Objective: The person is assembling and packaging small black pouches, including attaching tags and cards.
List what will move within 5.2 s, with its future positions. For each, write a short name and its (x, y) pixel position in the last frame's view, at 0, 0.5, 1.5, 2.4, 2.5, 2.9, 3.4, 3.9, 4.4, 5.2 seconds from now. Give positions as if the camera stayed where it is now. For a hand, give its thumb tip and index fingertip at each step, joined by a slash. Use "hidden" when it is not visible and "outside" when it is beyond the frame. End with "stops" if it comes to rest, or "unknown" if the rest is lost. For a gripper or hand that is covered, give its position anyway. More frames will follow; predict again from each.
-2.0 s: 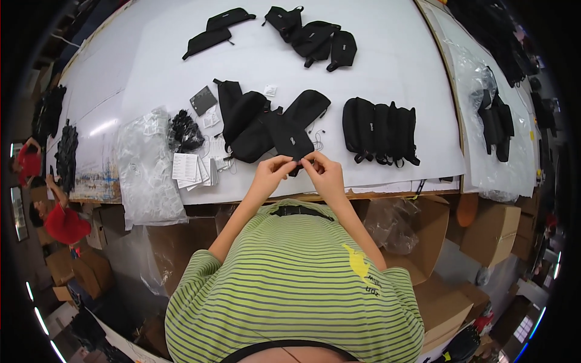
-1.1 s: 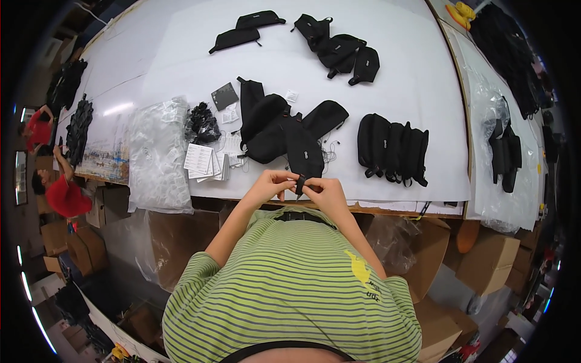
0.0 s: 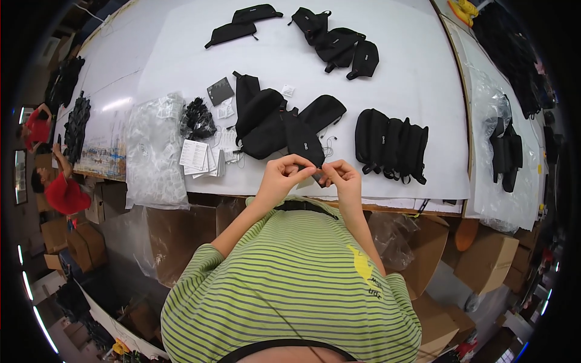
black zip pouch: (303, 141) (301, 140) (311, 167) (315, 193) (312, 194) (293, 199) (268, 195) (269, 209) (265, 208) (274, 188)
black and white hang tag: (307, 181) (309, 180) hidden hidden hidden hidden (336, 232) (366, 208) (343, 182) hidden
left hand: (312, 171)/(311, 169) (309, 169)/(307, 167) (340, 220)/(336, 213) (303, 203)/(308, 195) (300, 205)/(306, 197) (275, 202)/(279, 193) (251, 188)/(252, 179) (253, 209)/(257, 200) (249, 212)/(254, 202) (228, 113)/(226, 104)
right hand: (323, 167)/(323, 169) (319, 165)/(318, 167) (309, 169)/(318, 161) (327, 194)/(326, 189) (324, 195)/(323, 190) (319, 210)/(314, 192) (321, 234)/(331, 218) (373, 201)/(362, 199) (349, 177)/(341, 185) (287, 206)/(300, 199)

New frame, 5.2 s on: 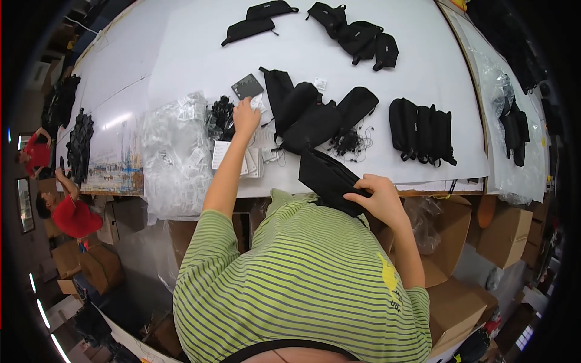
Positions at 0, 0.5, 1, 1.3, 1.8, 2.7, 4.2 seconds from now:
black zip pouch: (332, 182) (342, 147) (314, 130) (312, 118) (340, 171) (351, 147) (457, 140)
small white silica gel packet: (256, 103) (301, 93) hidden hidden hidden hidden hidden
left hand: (261, 111)/(256, 101) (293, 100)/(291, 95) (302, 134)/(305, 116) (308, 119)/(311, 106) (346, 167)/(348, 156) (327, 137)/(323, 128) (343, 167)/(340, 162)
right hand: (348, 199)/(358, 191) (354, 166)/(364, 161) (335, 164)/(343, 156) (361, 167)/(373, 150) (388, 142)/(392, 132) (367, 182)/(366, 157) (447, 158)/(448, 149)

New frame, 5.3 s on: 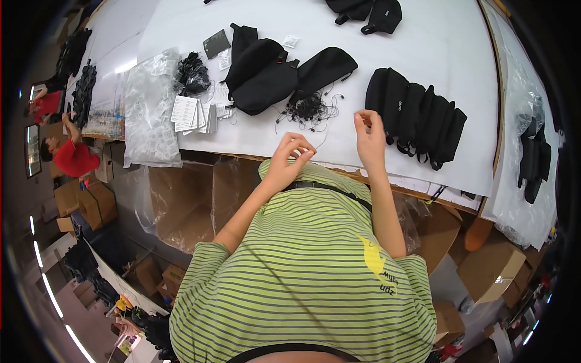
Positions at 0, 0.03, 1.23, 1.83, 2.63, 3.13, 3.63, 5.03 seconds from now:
black zip pouch: (325, 70) (325, 70) (325, 70) (325, 70) (325, 70) (325, 70) (324, 70) (327, 109)
black and white hang tag: (184, 110) (184, 110) (186, 107) (287, 186) (324, 165) (328, 175) (342, 169) (333, 148)
thin black tag string: (319, 146) (318, 147) (356, 148) (342, 163) (335, 145) (335, 153) (349, 141) (341, 138)
left hand: (313, 156)/(313, 154) (313, 153)/(313, 151) (196, 106)/(186, 103) (290, 181)/(294, 172) (321, 162)/(328, 143) (325, 156)/(330, 151) (298, 107)/(294, 104) (309, 124)/(311, 127)
right hand: (350, 119)/(342, 126) (346, 124)/(337, 132) (372, 131)/(362, 137) (355, 142)/(346, 153) (331, 152)/(333, 155) (336, 154)/(337, 157) (353, 140)/(347, 148) (347, 144)/(350, 139)

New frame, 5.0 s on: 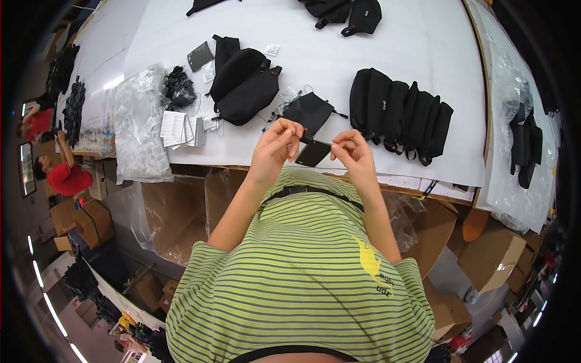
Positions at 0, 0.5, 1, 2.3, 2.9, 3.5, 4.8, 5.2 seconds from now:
black zip pouch: (309, 113) (320, 127) (318, 126) (315, 146) (304, 147) (316, 141) (298, 199) (287, 177)
black and white hang tag: (313, 153) (315, 143) (312, 137) (337, 172) (355, 188) (362, 198) (360, 236) (384, 212)
left hand: (292, 130)/(294, 133) (315, 145)/(310, 146) (321, 153)/(319, 152) (348, 211)/(341, 204) (350, 217)/(343, 213) (303, 152)/(314, 141) (275, 214)/(279, 203) (270, 179)/(270, 169)
right hand: (331, 147)/(334, 141) (336, 144)/(337, 148) (336, 143)/(332, 149) (337, 144)/(331, 153) (322, 142)/(307, 149) (330, 147)/(315, 122) (359, 261)/(340, 202) (380, 227)/(375, 211)

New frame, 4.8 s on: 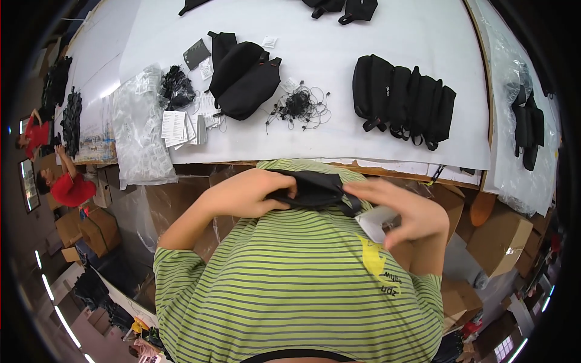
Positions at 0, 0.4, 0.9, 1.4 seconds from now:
black zip pouch: (310, 189) (296, 167) (318, 173) (320, 170)
black and white hang tag: (375, 223) (396, 198) (398, 133) (382, 121)
left hand: (287, 206)/(289, 194) (279, 170)/(278, 161) (305, 190)/(307, 179) (308, 187)/(309, 177)
right hand: (376, 249)/(353, 190) (393, 213)/(387, 198) (407, 118)/(393, 123) (391, 119)/(383, 125)

